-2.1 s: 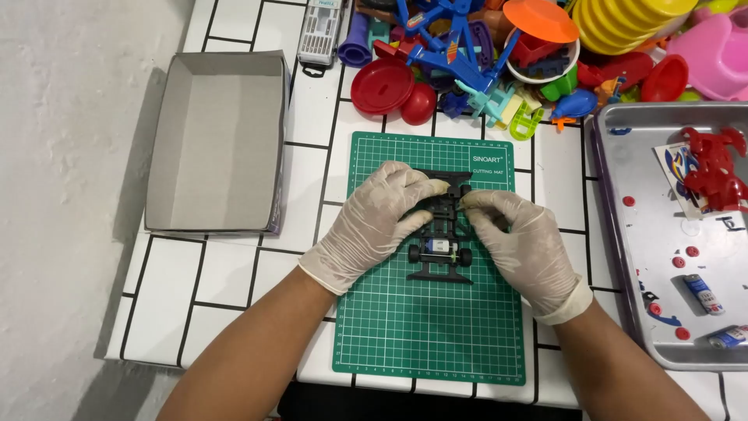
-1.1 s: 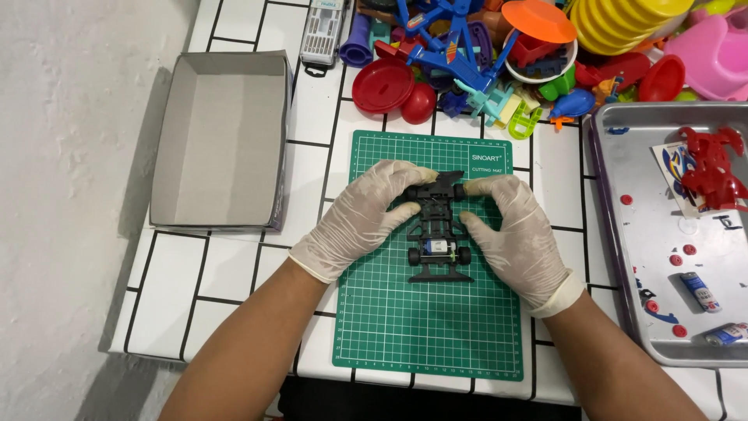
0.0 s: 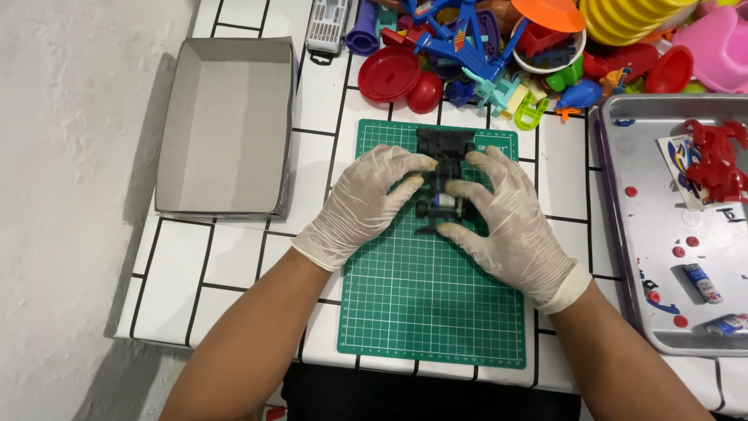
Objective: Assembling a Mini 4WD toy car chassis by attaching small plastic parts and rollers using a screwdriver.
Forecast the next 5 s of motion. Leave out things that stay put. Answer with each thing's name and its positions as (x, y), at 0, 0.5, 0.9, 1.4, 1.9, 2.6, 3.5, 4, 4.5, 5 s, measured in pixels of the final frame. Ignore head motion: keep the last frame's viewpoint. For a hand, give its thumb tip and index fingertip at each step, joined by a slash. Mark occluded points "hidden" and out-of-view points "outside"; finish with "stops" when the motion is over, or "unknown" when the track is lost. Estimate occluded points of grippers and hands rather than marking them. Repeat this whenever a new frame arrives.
black toy car chassis: (443, 182) (445, 202) (443, 192) (445, 185) (446, 227) (446, 227) (449, 237) stops
small red roller: (631, 192) (631, 192) (631, 192) (631, 192) (631, 192) (631, 192) (631, 192) (627, 187) (576, 187) (507, 186)
left hand: (422, 176)/(434, 163) (416, 166)/(427, 153) (415, 166)/(430, 154) (415, 165)/(429, 151) (419, 171)/(432, 150) (411, 165)/(422, 132) (444, 191)/(444, 175) (438, 187)/(441, 166) (445, 202)/(447, 167) (446, 206)/(452, 173)
right hand: (440, 230)/(450, 187) (445, 231)/(452, 182) (444, 232)/(450, 195) (443, 230)/(449, 188) (453, 250)/(452, 205) (678, 250)/(665, 256) (673, 232)/(664, 211) (626, 193)/(619, 185) (636, 194)/(638, 199) (504, 197)/(501, 177)

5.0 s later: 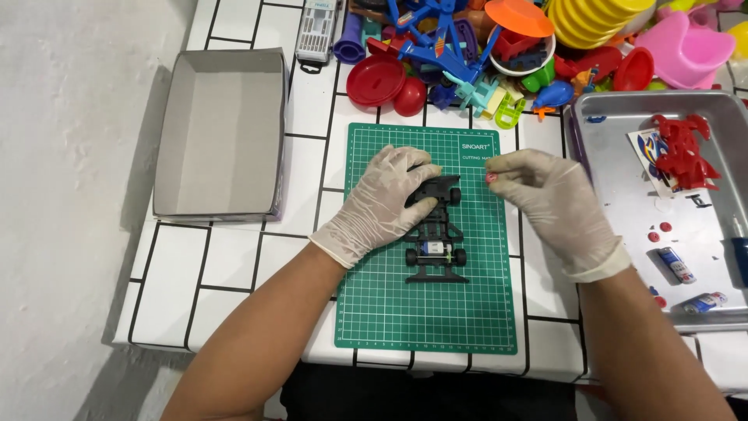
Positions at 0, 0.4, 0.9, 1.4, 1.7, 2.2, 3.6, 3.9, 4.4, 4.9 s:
small red roller: (491, 178) (464, 183) (460, 185) stops
tiny metal screw: hidden hidden hidden hidden hidden hidden (583, 158) (475, 169) (457, 181) (454, 183)
right hand: (489, 189)/(486, 171) (455, 190)/(458, 172) (460, 191)/(457, 175) (460, 190)/(456, 176) (459, 194)/(459, 178) (471, 206)/(471, 185) (581, 172)/(588, 157) (477, 171)/(478, 169) (459, 182)/(461, 177) (455, 182)/(456, 178)

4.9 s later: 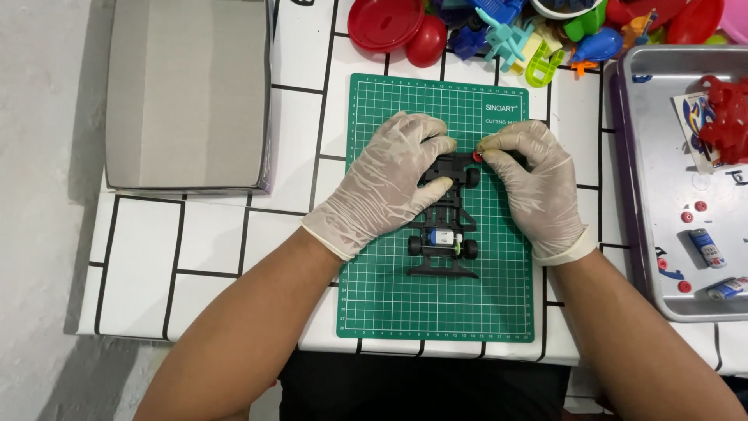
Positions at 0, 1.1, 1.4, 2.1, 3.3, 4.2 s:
left hand: (452, 181)/(452, 148) (451, 181)/(452, 148) (449, 181)/(452, 146) (448, 181)/(451, 148) (449, 184)/(455, 147) (431, 138)/(443, 116)
right hand: (479, 152)/(481, 147) (478, 151)/(481, 154) (478, 152)/(482, 157) (487, 156)/(485, 142) (497, 156)/(494, 143) (708, 213)/(709, 208)

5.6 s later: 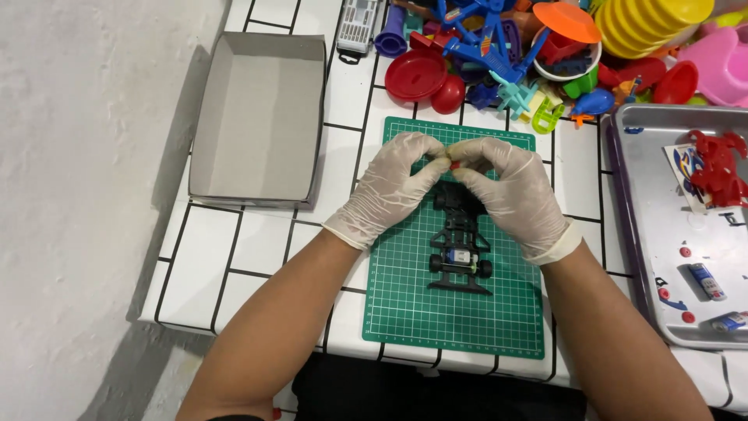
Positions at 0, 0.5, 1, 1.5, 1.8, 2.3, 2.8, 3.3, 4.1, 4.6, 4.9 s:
small red roller: (455, 166) (449, 175) (437, 181) (434, 181) (437, 183) (441, 178) stops
left hand: (453, 160)/(448, 160) (446, 168)/(439, 174) (426, 176)/(422, 172) (428, 177)/(426, 173) (432, 181)/(427, 172) (426, 174)/(427, 169) (425, 174)/(429, 168) (424, 174)/(428, 168) (426, 170)/(434, 159) stops
right hand: (445, 174)/(445, 152) (450, 178)/(446, 163) (440, 185)/(434, 174) (442, 184)/(429, 173) (442, 188)/(431, 175) (456, 196)/(450, 189) (443, 213)/(446, 165) (444, 213)/(453, 182) (615, 218)/(616, 188) (698, 246)/(686, 243) (684, 244)/(673, 247)

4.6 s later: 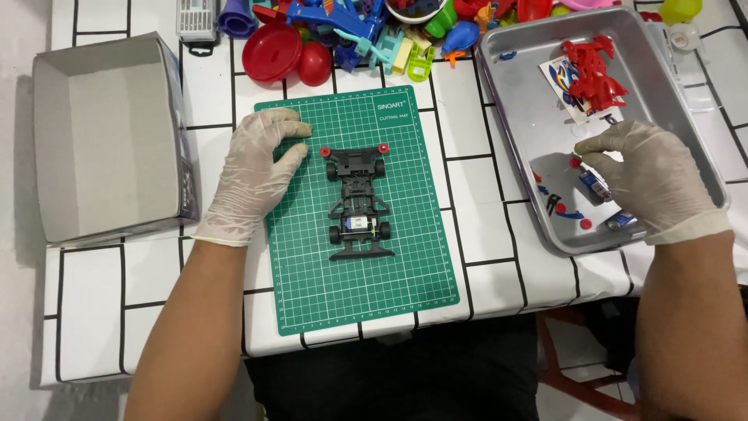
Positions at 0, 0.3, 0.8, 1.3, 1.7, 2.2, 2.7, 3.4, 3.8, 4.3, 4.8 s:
tiny metal screw: hidden hidden hidden (439, 122) (311, 129) (309, 129) (311, 129) hidden hidden (327, 148) (327, 149)
left hand: (304, 147)/(309, 131) (302, 148)/(307, 132) (302, 148)/(308, 133) (301, 147)/(303, 133) (309, 132)/(295, 127) (295, 126)/(287, 126) (300, 130)/(290, 131) (314, 139)/(308, 128) (294, 124)/(288, 127) (322, 151)/(323, 145) (327, 156)/(329, 149)
right hand: (590, 155)/(582, 154) (580, 156)/(573, 161) (578, 135)/(574, 137) (448, 118)/(443, 119) (323, 132)/(322, 132) (330, 140)/(315, 131) (337, 153)/(321, 129) (339, 144)/(328, 141) (327, 160)/(309, 121) (327, 149)/(329, 137) (328, 147)/(328, 143)

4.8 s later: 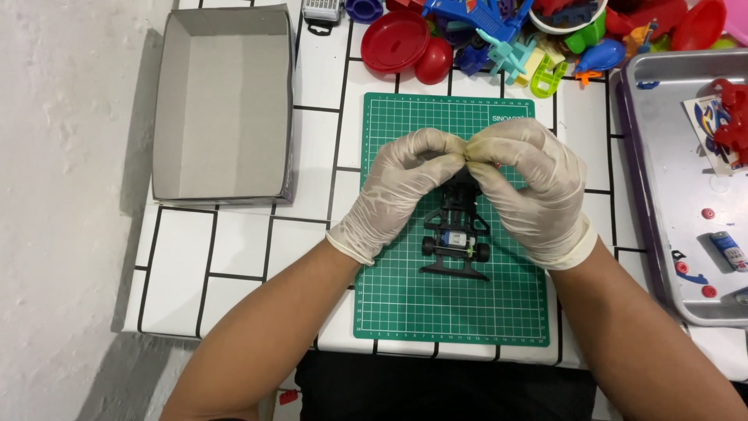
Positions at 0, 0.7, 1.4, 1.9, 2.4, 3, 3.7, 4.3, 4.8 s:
tiny metal screw: (465, 154) (447, 135) (451, 139) (441, 145) (426, 153) (425, 154) (427, 158) stops
left hand: (459, 162)/(464, 154) (449, 137)/(449, 128) (452, 139)/(456, 141) (401, 111)/(422, 111) (400, 112)/(423, 119) (401, 111)/(420, 120) (402, 109)/(417, 123) (399, 108)/(419, 116) (402, 121)/(409, 123)
right hand: (467, 152)/(473, 149) (442, 138)/(450, 136) (449, 140)/(452, 132) (444, 148)/(442, 144) (430, 152)/(430, 154) (432, 154)/(429, 153) (429, 154)/(435, 154) (433, 166)/(433, 156) (456, 201)/(441, 144)

